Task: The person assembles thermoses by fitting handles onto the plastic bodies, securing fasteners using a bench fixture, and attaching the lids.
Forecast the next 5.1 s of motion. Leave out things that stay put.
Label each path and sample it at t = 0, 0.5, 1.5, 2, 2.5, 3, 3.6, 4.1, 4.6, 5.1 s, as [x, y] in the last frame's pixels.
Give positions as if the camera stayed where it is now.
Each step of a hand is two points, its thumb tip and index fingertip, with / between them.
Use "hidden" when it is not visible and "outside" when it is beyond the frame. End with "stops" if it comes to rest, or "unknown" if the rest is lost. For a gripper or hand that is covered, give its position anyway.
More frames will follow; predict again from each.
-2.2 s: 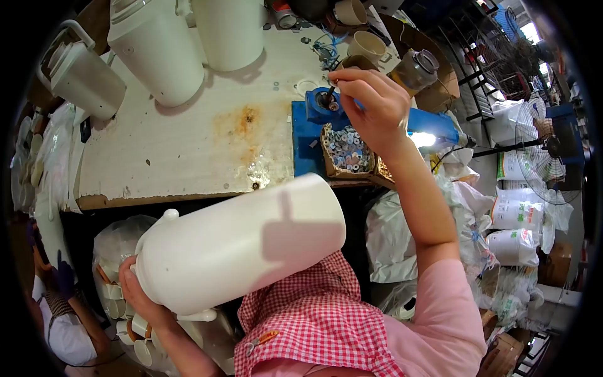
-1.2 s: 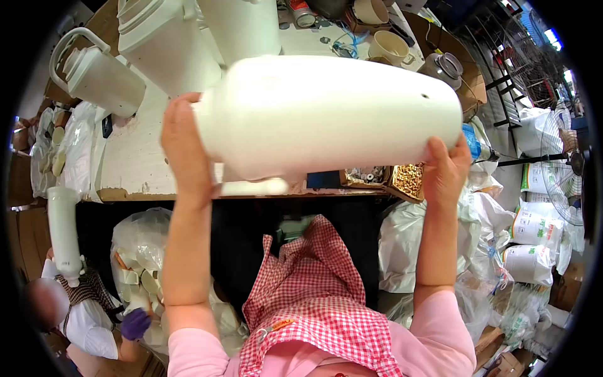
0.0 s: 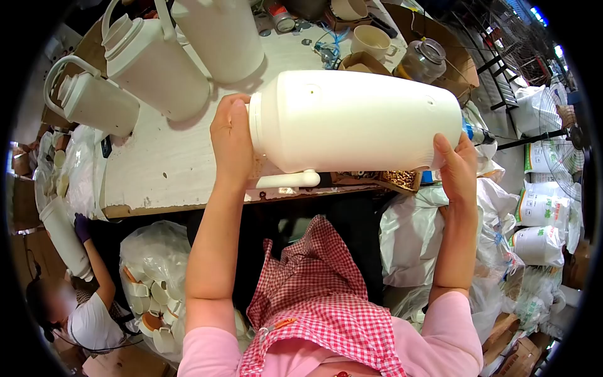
white thermos body: [353, 121] [349, 125] [376, 124] [362, 120] [365, 121] [377, 137] [352, 134] [364, 133] [343, 135] [323, 151]
orange curved handle: hidden hidden hidden hidden [463, 234] [436, 247] [355, 291] [368, 250] [421, 182] [376, 123]
left hand: [240, 102]/[254, 102] [239, 96]/[252, 98] [324, 91]/[318, 70] [317, 86]/[314, 70] [310, 87]/[310, 71] [330, 116]/[315, 77] [325, 115]/[305, 79] [328, 116]/[312, 79] [327, 115]/[306, 79] [315, 117]/[294, 84]
right hand: [439, 133]/[435, 121] [436, 141]/[433, 127] [450, 161]/[463, 154] [439, 212]/[443, 206] [454, 241]/[459, 238] [451, 205]/[442, 189] [362, 295]/[364, 283] [347, 279]/[352, 263] [384, 136]/[387, 121] [312, 66]/[328, 83]

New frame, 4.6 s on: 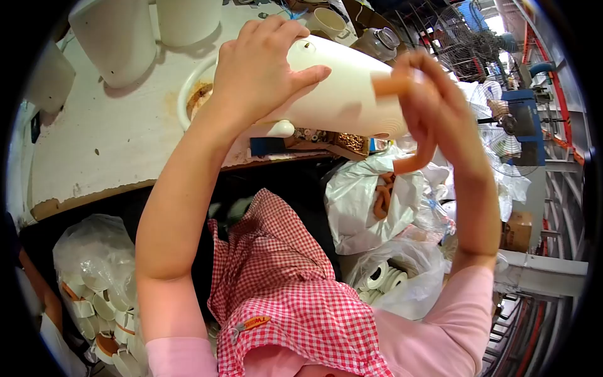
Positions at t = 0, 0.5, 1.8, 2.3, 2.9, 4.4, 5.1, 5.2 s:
white thermos body: [330, 90] [308, 103] [308, 102] [327, 96] [323, 83] [193, 114] [173, 166] [182, 161]
orange curved handle: [426, 123] [371, 79] [365, 60] [334, 31] [323, 34] outside [119, 117] [111, 117]
left hand: [318, 69]/[301, 34] [311, 67]/[288, 36] [310, 67]/[287, 43] [315, 63]/[290, 33] [313, 67]/[290, 38] [95, 30]/[85, 41] [104, 158]/[91, 157] [92, 160]/[81, 160]
right hand: [404, 82]/[393, 76] [317, 22]/[322, 41] [308, 27]/[324, 40] [308, 43]/[330, 31] [301, 43]/[325, 36] [358, 126]/[356, 123] [354, 125]/[353, 122] [368, 128]/[366, 124]

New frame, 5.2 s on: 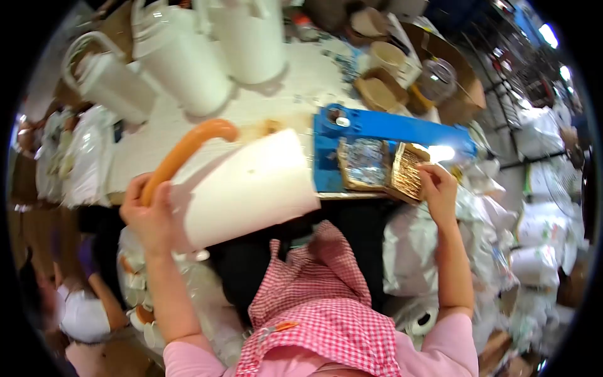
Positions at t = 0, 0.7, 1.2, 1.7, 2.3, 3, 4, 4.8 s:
white thermos body: [240, 191] [236, 196] [240, 200] [243, 200] [246, 200] [242, 196] [308, 110] [307, 131]
orange curved handle: [184, 151] [182, 157] [187, 160] [187, 157] [191, 157] [192, 160] [261, 52] [293, 56]
brass screw: [418, 167] [337, 105] [337, 104] stops
small metal washer: hidden hidden hidden hidden [360, 154] [337, 96] hidden hidden
left hand: [167, 180]/[159, 178] [165, 186]/[157, 182] [171, 187]/[161, 181] [167, 191]/[159, 184] [172, 190]/[161, 184] [173, 190]/[161, 185] [240, 74]/[217, 67] [338, 58]/[315, 57]
right hand: [420, 172]/[419, 168] [350, 95]/[354, 89] [346, 102]/[345, 91] [360, 163]/[358, 159] [363, 156]/[362, 152] [347, 102]/[349, 101] [384, 111]/[363, 104] [375, 107]/[360, 103]

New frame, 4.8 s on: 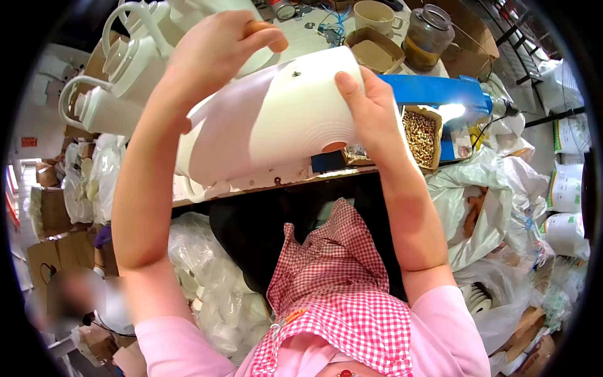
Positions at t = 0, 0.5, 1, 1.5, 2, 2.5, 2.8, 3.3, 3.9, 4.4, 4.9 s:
white thermos body: [269, 118] [266, 118] [269, 120] [271, 122] [281, 123] [237, 156] [347, 261] [343, 224] [353, 248] [348, 232] [361, 239]
orange curved handle: [231, 47] [243, 64] [255, 61] [264, 63] [263, 62] [275, 189] [289, 285] [301, 245] [302, 278] [311, 279] [306, 295]
white round threaded cap: hidden hidden hidden hidden hidden [462, 299] [462, 299] [488, 304] [417, 235] [386, 212] [424, 220]
left hand: [278, 32]/[259, 39] [292, 57]/[268, 62] [290, 60]/[270, 63] [295, 73]/[267, 66] [278, 69]/[259, 62] [192, 116]/[194, 104] [308, 289]/[293, 260] [310, 262]/[307, 230] [307, 290]/[309, 266] [317, 293]/[310, 268] [310, 307]/[303, 287]
right hand: [339, 72]/[327, 71] [338, 69]/[334, 56] [342, 72]/[333, 69] [346, 72]/[336, 77] [338, 77]/[333, 79] [470, 242]/[481, 240] [448, 303]/[446, 306] [474, 320]/[477, 312] [407, 296]/[429, 247] [377, 252]/[387, 216] [416, 198]/[410, 171]

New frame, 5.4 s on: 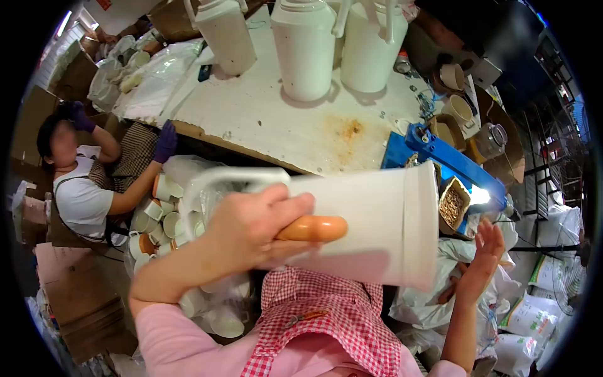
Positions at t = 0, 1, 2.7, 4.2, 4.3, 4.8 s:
white thermos body: [334, 226] outside [321, 26] stops
white thermos body: [304, 49] [304, 49] hidden [326, 252] stops
left hand: [307, 235]/[308, 207] outside unknown
right hand: [493, 255]/[496, 226] [400, 235]/[402, 225] unknown

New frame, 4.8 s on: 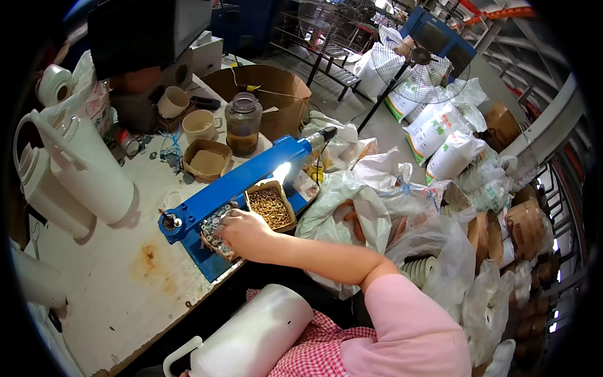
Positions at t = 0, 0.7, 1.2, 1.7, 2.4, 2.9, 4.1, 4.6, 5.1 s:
white thermos body: [253, 337] [254, 343] [253, 346] [254, 345] [149, 332] [202, 213] [213, 209] [206, 200] [204, 200]
small metal washer: hidden [229, 236] [217, 232] [156, 210] hidden hidden hidden hidden hidden
left hand: outside/[185, 371] outside/[184, 373] outside/[184, 374] outside/[183, 373] outside [107, 253]/[115, 246] [133, 229]/[125, 214] [169, 209]/[157, 193] [165, 210]/[154, 194]
right hand: [222, 239]/[222, 234] [234, 236]/[232, 233] [222, 233]/[217, 229] [168, 207]/[161, 206] [167, 303]/[160, 291] [257, 156]/[249, 151] [267, 158]/[259, 156] [351, 224]/[351, 219] [354, 221]/[356, 216]

